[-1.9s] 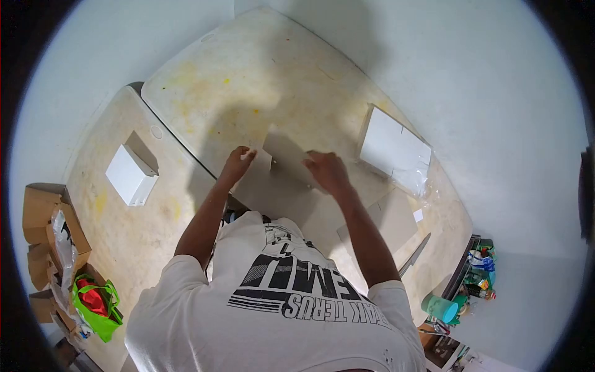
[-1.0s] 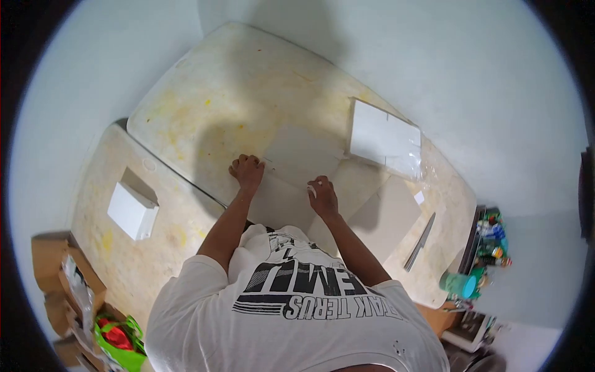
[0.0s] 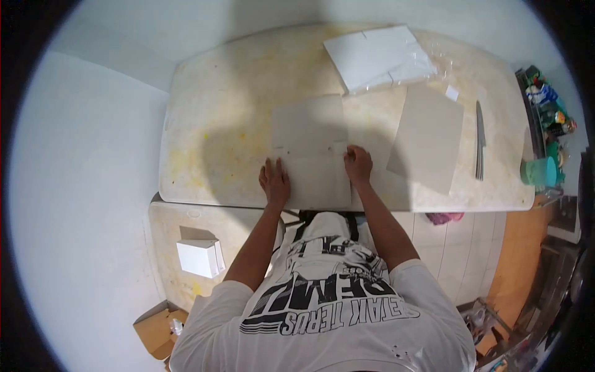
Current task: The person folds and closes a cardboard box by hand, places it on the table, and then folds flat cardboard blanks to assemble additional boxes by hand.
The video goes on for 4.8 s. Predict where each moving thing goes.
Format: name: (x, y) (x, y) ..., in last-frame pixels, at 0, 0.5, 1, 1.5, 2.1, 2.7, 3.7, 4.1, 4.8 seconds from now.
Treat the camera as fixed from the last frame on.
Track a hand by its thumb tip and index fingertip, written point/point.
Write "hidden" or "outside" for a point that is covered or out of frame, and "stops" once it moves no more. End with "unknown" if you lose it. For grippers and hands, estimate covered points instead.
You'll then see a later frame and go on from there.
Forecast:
white and grey cardboard box blank: (311, 151) (313, 152) (316, 149) (315, 149) (281, 162) (294, 157) (302, 153) (316, 153) (344, 142)
left hand: (285, 176)/(277, 163) (282, 185)/(273, 175) (277, 177)/(276, 172) (272, 179)/(275, 175) (243, 165)/(247, 164) (289, 175)/(277, 158) (290, 165)/(276, 154) (310, 206)/(297, 160) (333, 181)/(322, 152)
right hand: (345, 157)/(349, 151) (352, 186)/(357, 175) (351, 186)/(355, 177) (352, 187)/(359, 175) (332, 167)/(339, 149) (328, 170)/(334, 158) (330, 153)/(320, 153) (357, 148)/(323, 156) (336, 171)/(343, 152)

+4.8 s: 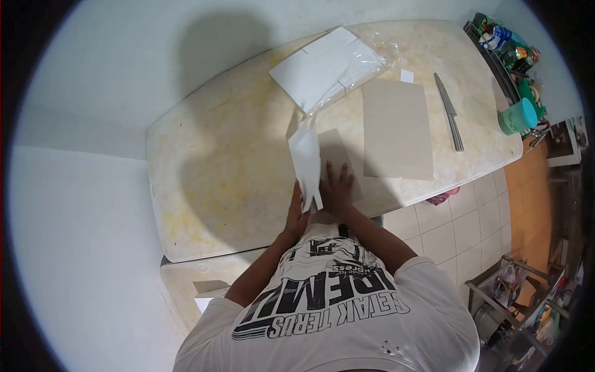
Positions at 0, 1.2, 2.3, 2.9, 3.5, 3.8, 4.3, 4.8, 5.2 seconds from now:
white and grey cardboard box blank: (314, 166) (331, 165) (316, 167) (311, 173) (315, 177) (309, 170) (311, 162) stops
left hand: (313, 206)/(296, 183) (321, 170)/(310, 150) (302, 200)/(296, 197) (284, 189)/(278, 187) (299, 205)/(288, 202) (302, 205)/(293, 194) (306, 183)/(283, 173) (324, 199)/(307, 181) (311, 203)/(295, 182)
right hand: (316, 195)/(317, 175) (358, 172)/(363, 157) (339, 173)/(334, 161) (355, 165)/(351, 140) (354, 172)/(359, 164) (351, 182)/(352, 167) (327, 192)/(336, 169) (327, 191)/(335, 169) (339, 190)/(345, 167)

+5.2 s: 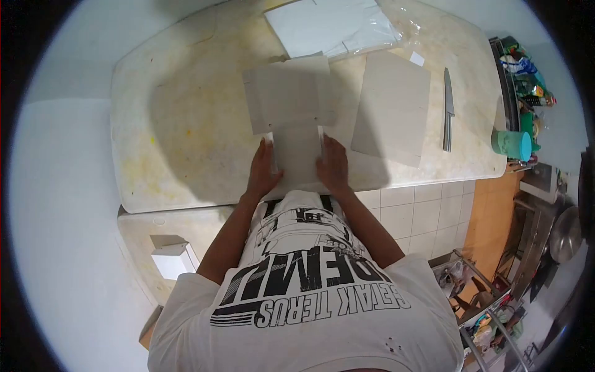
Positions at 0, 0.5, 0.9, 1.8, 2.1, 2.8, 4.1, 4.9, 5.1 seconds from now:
white and grey cardboard box blank: (294, 123) (291, 128) (290, 126) (295, 118) (296, 118) (294, 114) (333, 133) (341, 128) (343, 129)
left hand: (282, 167)/(269, 143) (261, 180)/(253, 176) (256, 178)/(247, 175) (264, 166)/(258, 163) (274, 170)/(274, 162) (275, 181)/(273, 160) (302, 188)/(299, 182) (296, 166)/(287, 167) (299, 169)/(288, 164)
right hand: (316, 160)/(327, 137) (331, 171)/(347, 162) (329, 174)/(349, 164) (320, 170)/(333, 162) (322, 172)/(333, 162) (310, 179)/(317, 158) (321, 176)/(316, 173) (319, 168)/(309, 159) (315, 162)/(305, 153)

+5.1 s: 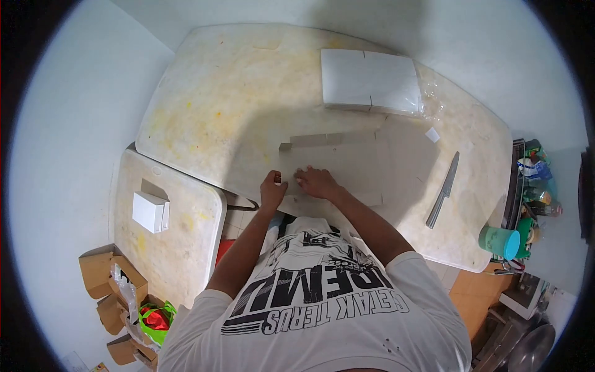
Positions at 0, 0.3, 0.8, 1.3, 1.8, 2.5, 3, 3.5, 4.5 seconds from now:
white and grey cardboard box blank: (338, 167) (338, 166) (325, 176) (341, 167) (355, 167) (350, 168) (341, 169) (351, 169) (368, 167)
left hand: (287, 183)/(281, 175) (289, 199)/(283, 189) (269, 163)/(271, 149) (280, 160)/(279, 153) (289, 178)/(295, 159) (302, 184)/(299, 163) (283, 172)/(281, 163) (287, 175)/(287, 176) (330, 211)/(337, 205)
right hand: (303, 184)/(299, 174) (299, 169)/(293, 158) (297, 133)/(285, 129) (314, 123)/(311, 122) (323, 135)/(310, 130) (317, 136)/(312, 120) (308, 197)/(302, 179) (320, 196)/(316, 192) (372, 207)/(372, 199)

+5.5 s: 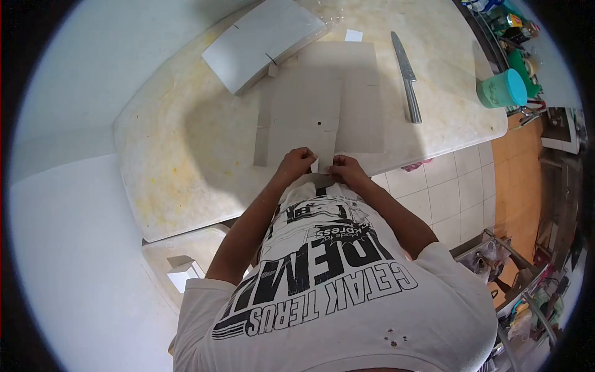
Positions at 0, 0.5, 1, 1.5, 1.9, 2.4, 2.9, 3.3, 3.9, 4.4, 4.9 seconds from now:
left hand: (316, 157)/(312, 160) (310, 157)/(311, 157) (316, 160)/(314, 160) (311, 168)/(307, 168) (308, 164)/(304, 168) (311, 165)/(309, 169) (310, 165)/(311, 169) (311, 167)/(310, 170) (312, 174)/(311, 172) (311, 177)/(312, 175) (314, 183)/(317, 180)

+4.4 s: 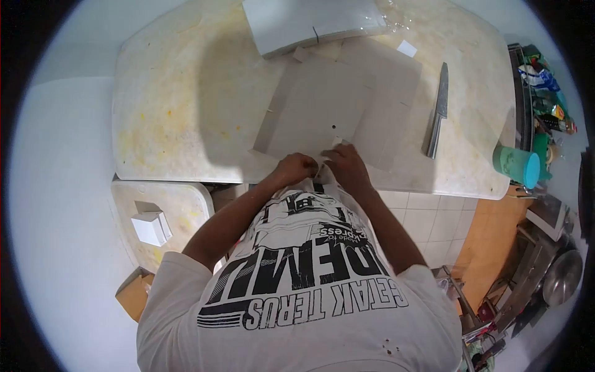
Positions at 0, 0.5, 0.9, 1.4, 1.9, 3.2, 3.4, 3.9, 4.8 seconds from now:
white and grey cardboard box blank: (314, 112) (326, 117) (326, 120) (333, 118) (333, 111) (331, 141) (332, 146) stops
left hand: (312, 172)/(313, 169) (313, 178)/(316, 175) (316, 176)/(317, 173) (312, 166)/(312, 166) (311, 159)/(314, 157) (268, 121)/(266, 113) (271, 123)/(270, 116) (271, 122)/(273, 116) (285, 127)/(284, 125)
right hand: (328, 165)/(329, 161) (333, 175)/(328, 175) (329, 177)/(324, 176) (329, 174)/(320, 174) (326, 174)/(318, 170) (289, 118)/(287, 116) (293, 110)/(292, 108) (292, 111)/(293, 109) (292, 116)/(289, 109)

